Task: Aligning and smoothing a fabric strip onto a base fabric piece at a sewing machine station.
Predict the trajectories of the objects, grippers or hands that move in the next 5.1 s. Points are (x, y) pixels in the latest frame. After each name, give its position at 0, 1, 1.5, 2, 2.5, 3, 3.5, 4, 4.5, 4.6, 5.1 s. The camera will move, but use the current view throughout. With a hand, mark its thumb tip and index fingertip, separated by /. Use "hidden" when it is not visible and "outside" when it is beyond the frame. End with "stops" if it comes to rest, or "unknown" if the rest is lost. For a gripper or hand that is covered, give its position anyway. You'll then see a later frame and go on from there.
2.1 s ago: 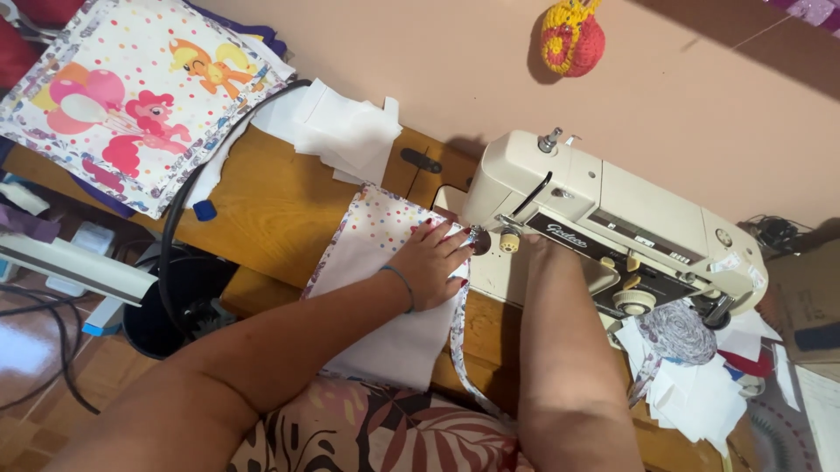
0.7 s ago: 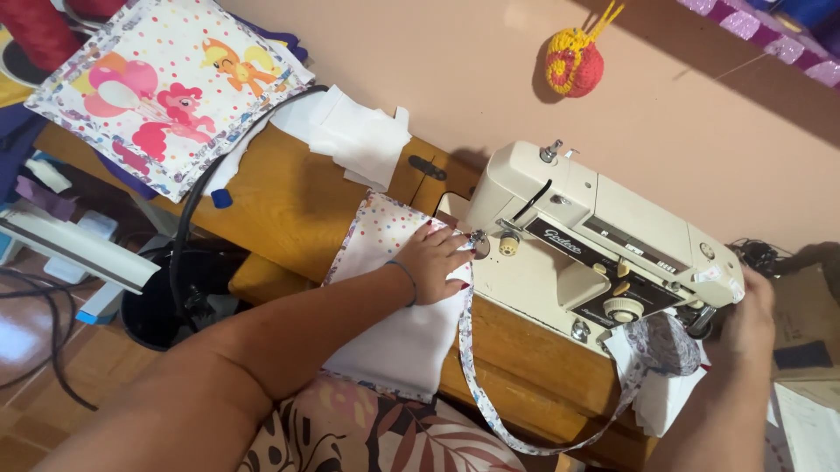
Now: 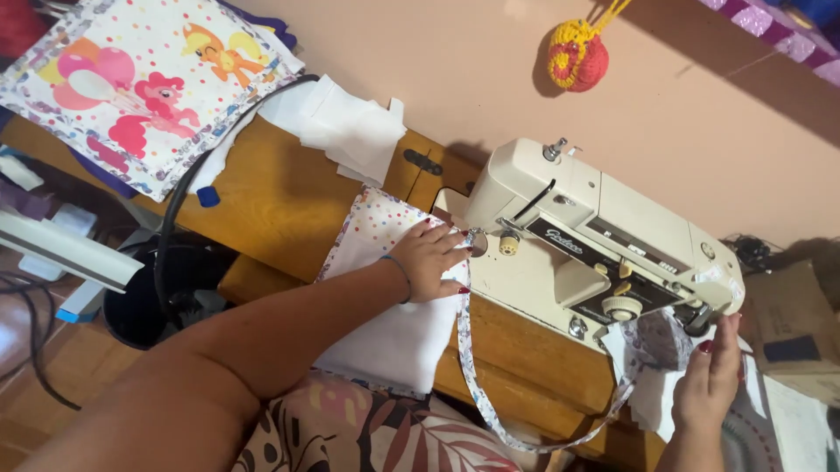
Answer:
right hand: (707, 354)/(729, 316) (526, 225)/(510, 224) (489, 270)/(499, 260) (609, 310)/(708, 262) (662, 307)/(731, 271) (736, 292)/(742, 283) (619, 319)/(707, 275) (760, 283)/(761, 266) (767, 288)/(775, 290) (738, 285)/(740, 257) (754, 318)/(740, 302)

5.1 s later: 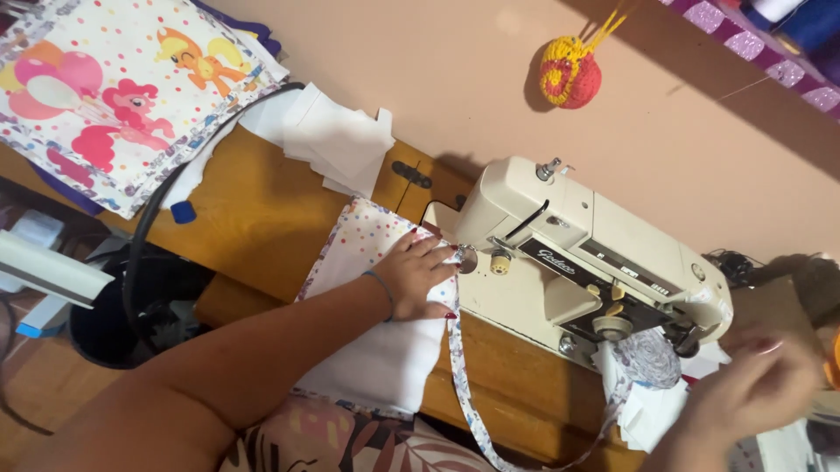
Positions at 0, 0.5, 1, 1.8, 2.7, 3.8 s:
right hand: (744, 341)/(731, 324) (495, 236)/(497, 235) (479, 247)/(486, 257) (612, 339)/(710, 296) (615, 334)/(707, 296) (730, 283)/(714, 298)

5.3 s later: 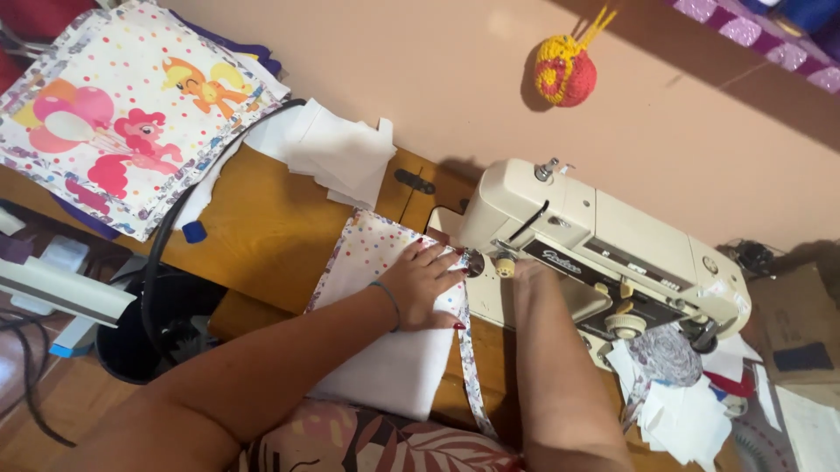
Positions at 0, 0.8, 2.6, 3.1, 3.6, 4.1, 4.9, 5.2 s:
left hand: (456, 325)/(460, 274) (456, 322)/(461, 271) (455, 317)/(463, 270) (453, 319)/(462, 274) (454, 323)/(460, 274) (453, 321)/(459, 272) (446, 307)/(459, 270) (442, 314)/(455, 281)
right hand: (508, 236)/(492, 229) (465, 296)/(468, 289) (721, 318)/(734, 285) (719, 348)/(744, 325) (510, 248)/(500, 258) (517, 226)/(502, 220) (461, 297)/(465, 283) (462, 299)/(464, 286)

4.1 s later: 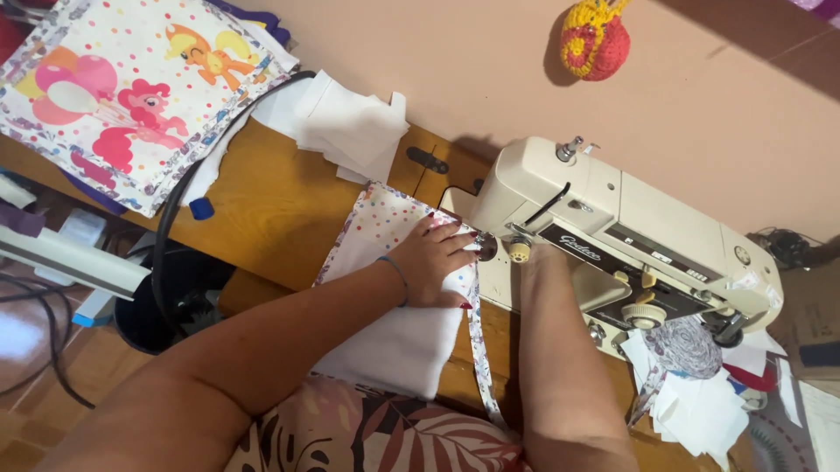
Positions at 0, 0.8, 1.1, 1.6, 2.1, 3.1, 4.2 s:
floral fabric binding strip: (486, 387) (484, 383) (478, 381) (478, 382) (473, 383) (481, 388) (465, 371)
left hand: (465, 305)/(473, 255) (459, 291)/(473, 253) (454, 298)/(469, 265) (453, 302)/(471, 272) (451, 296)/(466, 263) (456, 274)/(480, 263) (458, 277)/(478, 263)
right hand: (535, 210)/(519, 202) (475, 281)/(479, 267) (475, 283)/(478, 270) (470, 287)/(478, 273) (469, 290)/(473, 279) (470, 286)/(476, 279) (465, 290)/(470, 278)

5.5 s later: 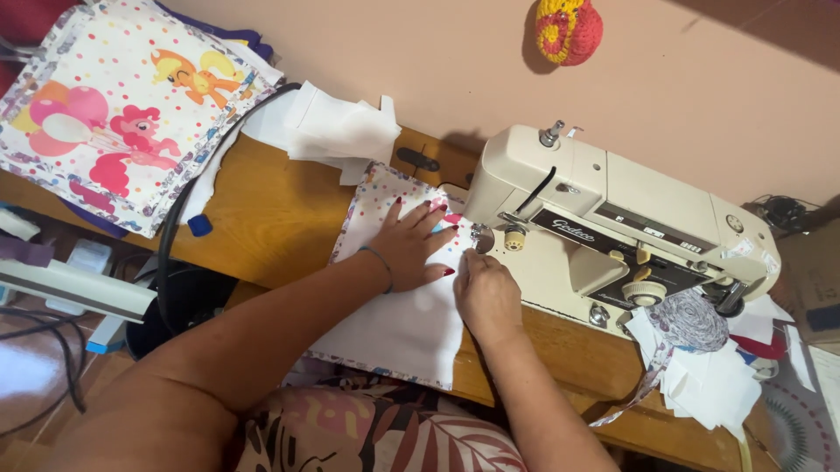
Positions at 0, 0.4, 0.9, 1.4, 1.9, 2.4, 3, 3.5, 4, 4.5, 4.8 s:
white polka-dot fabric panel: (398, 279) (400, 271) (403, 267) (405, 262) (405, 262) (405, 261) (406, 261) (405, 261) (406, 256) (410, 250) (411, 244)
floral fabric binding strip: (467, 262) (468, 255) (471, 266) (477, 279) (487, 348) (470, 283) (463, 277) (462, 273) (464, 269) (468, 262) (470, 256)
left hand: (446, 270)/(453, 230) (449, 261)/(454, 226) (452, 265)/(463, 229) (456, 295)/(466, 258) (453, 298)/(468, 265) (453, 298)/(467, 277) (456, 282)/(473, 257) (451, 285)/(472, 256) (454, 277)/(475, 248) (457, 270)/(469, 232) (460, 265)/(470, 227)
right hand: (465, 274)/(469, 254) (466, 267)/(474, 246) (470, 274)/(471, 266) (479, 283)/(479, 272) (471, 285)/(475, 271) (468, 288)/(471, 276) (464, 292)/(467, 278) (464, 294)/(468, 276) (465, 287)/(470, 277) (465, 278)/(469, 268) (466, 273)/(471, 259)

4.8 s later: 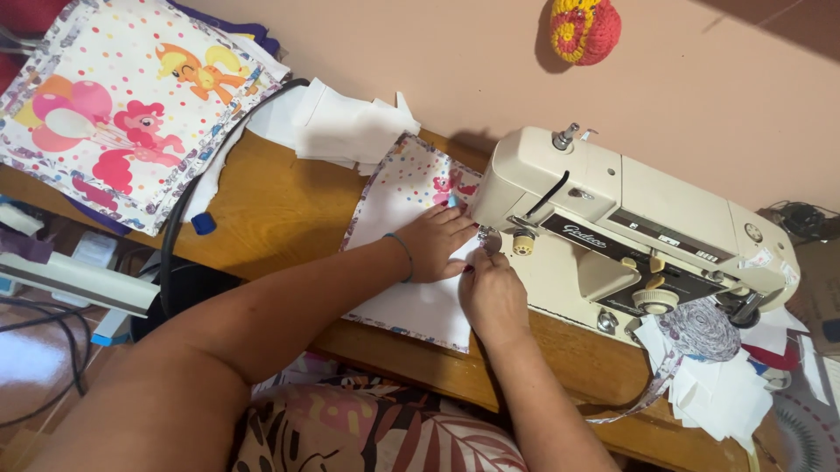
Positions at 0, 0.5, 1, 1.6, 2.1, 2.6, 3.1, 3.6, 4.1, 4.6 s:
floral fabric binding strip: (475, 257) (477, 257) (481, 301) (486, 317) (483, 316) (487, 320) (488, 324) (489, 325) (484, 321) (477, 297)
left hand: (465, 267)/(476, 228) (466, 268)/(476, 227) (461, 304)/(472, 268) (468, 281)/(474, 278) (456, 320)/(470, 290) (468, 306)/(477, 265) (463, 267)/(459, 268) (463, 284)/(469, 266) (462, 296)/(475, 270) (457, 307)/(473, 261)
right hand: (471, 274)/(477, 260) (475, 277)/(479, 259) (482, 286)/(486, 269) (484, 285)/(484, 273) (485, 287)/(486, 273) (485, 290)/(489, 274) (484, 290)/(488, 274) (482, 290)/(485, 273) (478, 282)/(484, 271) (474, 288)/(481, 275)

